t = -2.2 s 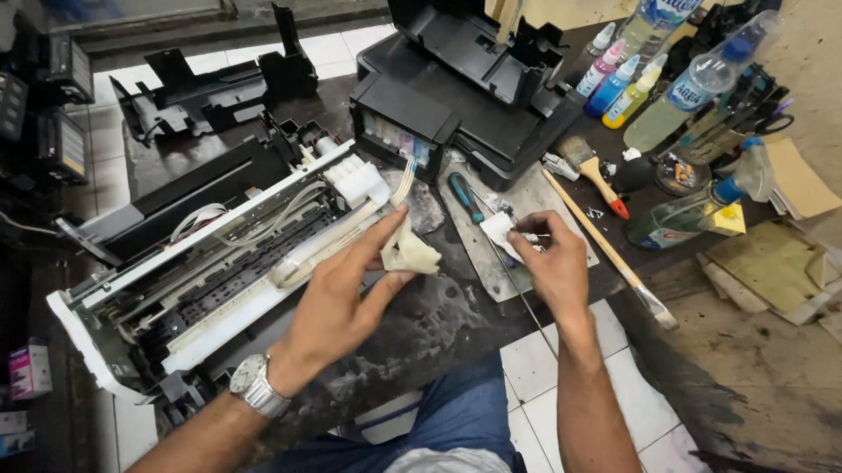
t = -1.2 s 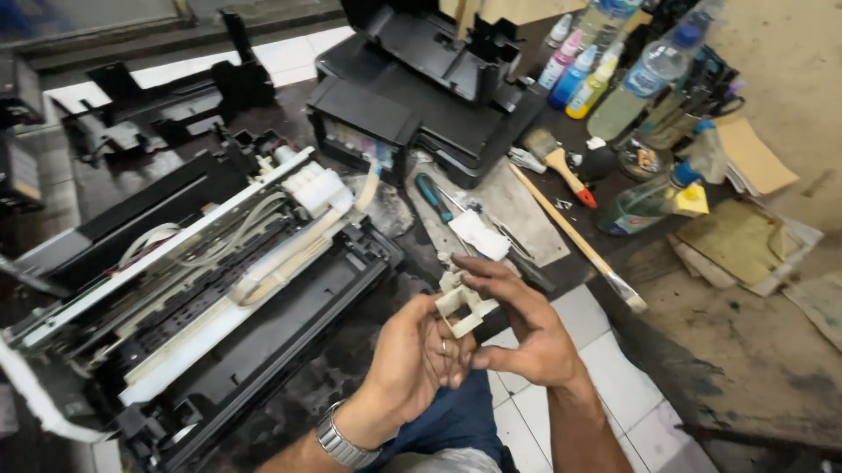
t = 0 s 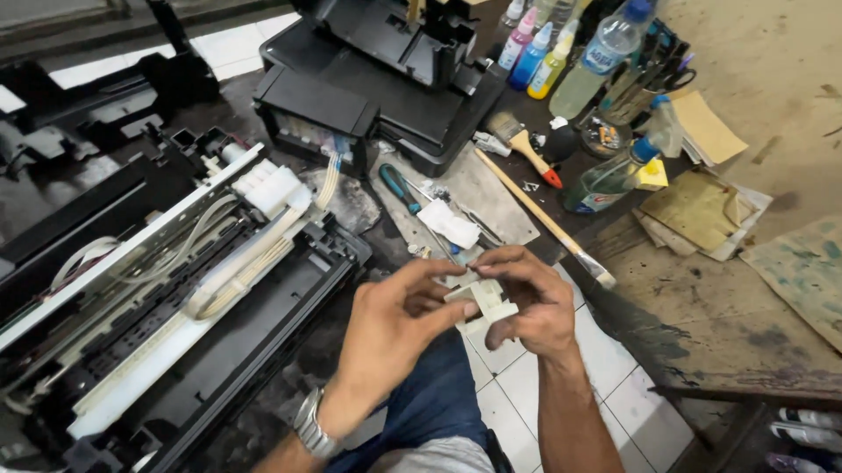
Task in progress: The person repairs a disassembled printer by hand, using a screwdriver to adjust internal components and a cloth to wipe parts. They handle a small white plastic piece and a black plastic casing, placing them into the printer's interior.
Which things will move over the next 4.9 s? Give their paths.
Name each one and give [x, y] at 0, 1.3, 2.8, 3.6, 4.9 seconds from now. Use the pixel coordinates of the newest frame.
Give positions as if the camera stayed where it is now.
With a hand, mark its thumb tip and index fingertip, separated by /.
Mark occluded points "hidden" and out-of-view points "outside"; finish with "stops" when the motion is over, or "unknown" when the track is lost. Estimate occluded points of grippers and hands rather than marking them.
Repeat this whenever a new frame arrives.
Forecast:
small white plastic piece: [482, 305] [429, 278] [436, 285] [409, 234] [439, 224]
black rubber air blower: [560, 143] [560, 143] [560, 143] [562, 136] [460, 341]
left hand: [479, 311]/[467, 275] [390, 281]/[410, 259] [409, 305]/[396, 263] [376, 221]/[397, 204] [419, 208]/[428, 190]
right hand: [485, 346]/[486, 273] [427, 330]/[440, 244] [424, 329]/[458, 249] [543, 142]/[590, 124] [428, 297]/[427, 305]

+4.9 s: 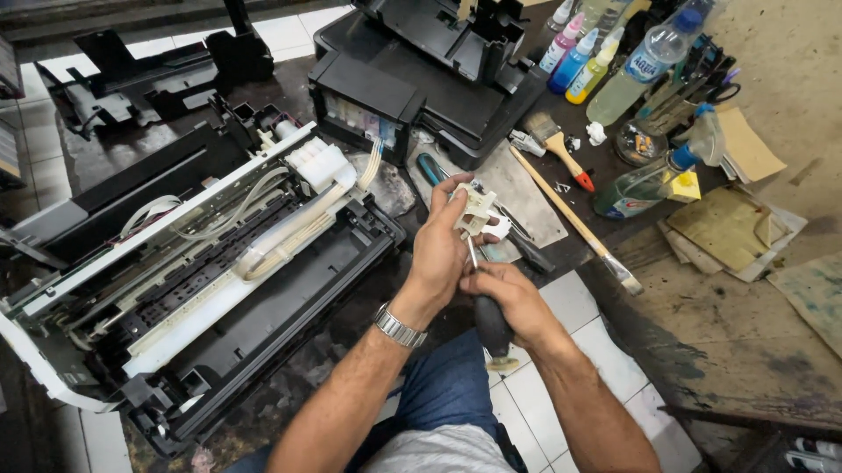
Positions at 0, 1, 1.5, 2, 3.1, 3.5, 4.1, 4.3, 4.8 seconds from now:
small white plastic piece: [476, 210] [470, 211] [404, 261] [280, 284] [357, 250] [365, 266] [343, 270] [293, 300] [270, 270]
white wiping cloth: [499, 227] [499, 227] [499, 227] [499, 227] [406, 261] [403, 302] [468, 252] [513, 180] [465, 205]
black rubber air blower: [491, 322] [502, 326] [557, 187] [550, 197] stops
left hand: [460, 193]/[468, 177] [463, 201]/[471, 179] [429, 277]/[409, 234] [231, 270]/[271, 244] [358, 254]/[346, 226] [382, 284]/[357, 250] [365, 288]/[336, 252] [325, 324]/[277, 254] [298, 289]/[223, 235]
right hand: [459, 279]/[457, 287] [470, 285]/[468, 292] [576, 158]/[581, 166] [574, 168]/[604, 163] [411, 272]/[405, 255] [411, 286]/[396, 280] [494, 260]/[492, 233] [511, 203]/[522, 201] [382, 271]/[374, 239]

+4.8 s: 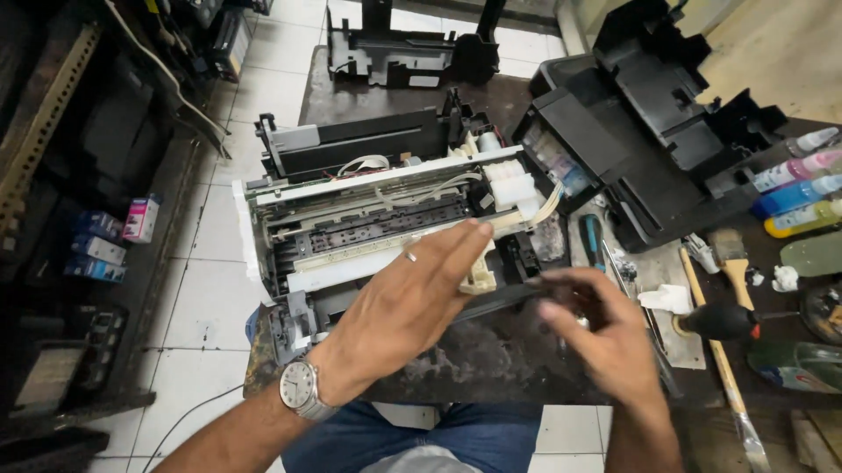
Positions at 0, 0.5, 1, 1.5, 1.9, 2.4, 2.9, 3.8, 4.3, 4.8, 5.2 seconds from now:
small white plastic piece: [479, 272] [460, 234] [460, 225] [436, 215] [379, 160] [395, 125] [407, 128] [408, 143] stops
left hand: [476, 294]/[480, 231] [419, 261]/[473, 236] [437, 268]/[415, 220] [430, 250]/[420, 181] [381, 172]/[372, 140] [395, 123]/[390, 108] [408, 124]/[399, 120] [407, 138]/[401, 132] [408, 150]/[405, 137] [403, 156]/[408, 136] [404, 146]/[408, 140]
right hand: [544, 315]/[546, 280] [476, 259]/[471, 237] [471, 252]/[477, 225] [438, 245]/[425, 240] [493, 176]/[484, 174] [455, 152]/[443, 142] [444, 168]/[452, 163] [447, 171]/[448, 161] [442, 165]/[451, 158] stops

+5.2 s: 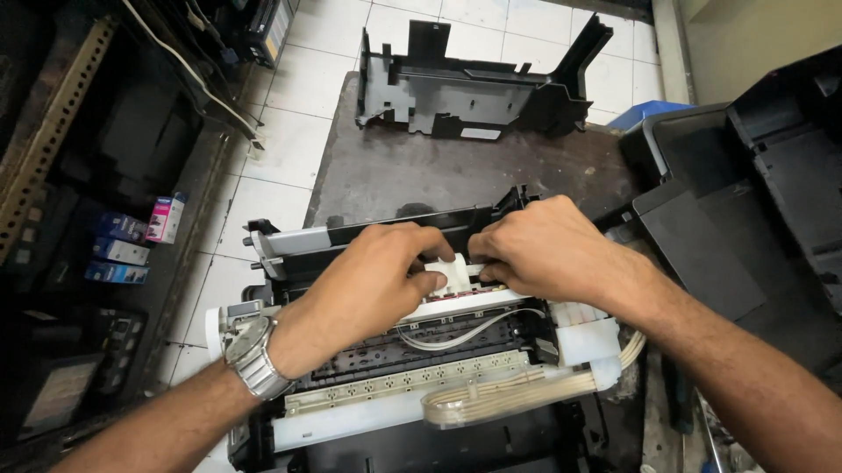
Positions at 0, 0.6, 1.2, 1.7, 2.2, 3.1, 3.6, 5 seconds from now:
small white plastic piece: [449, 276] [449, 278] [450, 274] [453, 261] [448, 263] [452, 292] [452, 293] [454, 282]
left hand: [440, 279]/[446, 260] [449, 284]/[446, 256] [450, 262]/[440, 252] [458, 246]/[455, 246] [450, 248]/[446, 243] [451, 281]/[440, 264] [450, 282]/[440, 270] [443, 270]/[442, 266]
right hand: [485, 274]/[494, 265] [485, 278]/[486, 263] [486, 277]/[485, 270] [501, 291]/[491, 288] [485, 281]/[519, 303] [500, 259]/[493, 251] [494, 253]/[481, 252] [490, 309]/[484, 294]

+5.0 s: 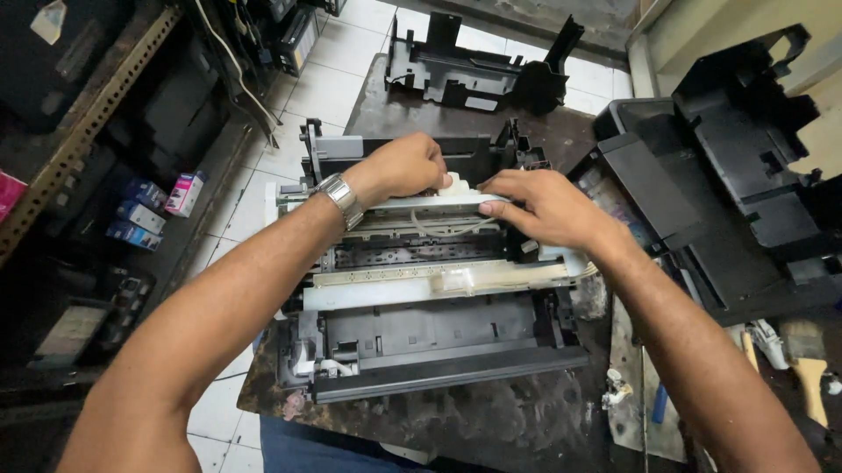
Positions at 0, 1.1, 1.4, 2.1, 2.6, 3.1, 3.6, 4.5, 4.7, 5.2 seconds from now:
black rubber air blower: [798, 440] [798, 440] [798, 440] [798, 440] [798, 440] [798, 440] [798, 440] outside [835, 388] [820, 381]
left hand: [447, 181]/[445, 185] [450, 184]/[451, 182] [452, 186]/[451, 181] [449, 183]/[451, 177] [433, 156]/[442, 161] [383, 270]/[386, 249] [445, 455]/[463, 444] outside outside outside
right hand: [483, 205]/[479, 203] [481, 203]/[478, 204] [479, 201]/[477, 200] [477, 200]/[476, 198] [491, 180]/[492, 189] [645, 203]/[638, 206] outside outside [814, 374]/outside [824, 465]/[823, 449]

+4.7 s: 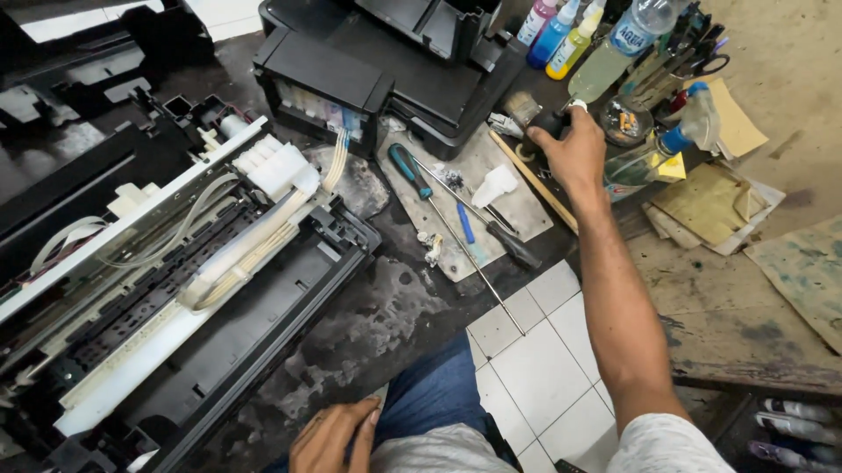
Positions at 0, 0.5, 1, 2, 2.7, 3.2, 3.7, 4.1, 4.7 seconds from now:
black-handled screwdriver: [493, 227] [493, 227] [493, 227] [493, 227] [493, 227] [493, 227] [492, 229] [533, 235] [423, 337]
small metal screw: hidden hidden [545, 171] [382, 348] [259, 451] [102, 466] [153, 414] [84, 415] [149, 295]
left hand: [371, 407]/[379, 404] [362, 409]/[368, 403] [358, 408]/[367, 402] [384, 354]/[390, 340] [253, 458]/[268, 440] outside/[89, 453] [157, 401]/[149, 406] [75, 430]/[85, 402] [150, 299]/[150, 288]
right hand: [530, 129]/[559, 119] [571, 183]/[567, 173] [552, 177]/[556, 174] [392, 360]/[391, 345] [531, 218]/[542, 213] [515, 216]/[532, 213] [498, 241]/[513, 237] [542, 247]/[546, 237] [439, 355]/[425, 337]

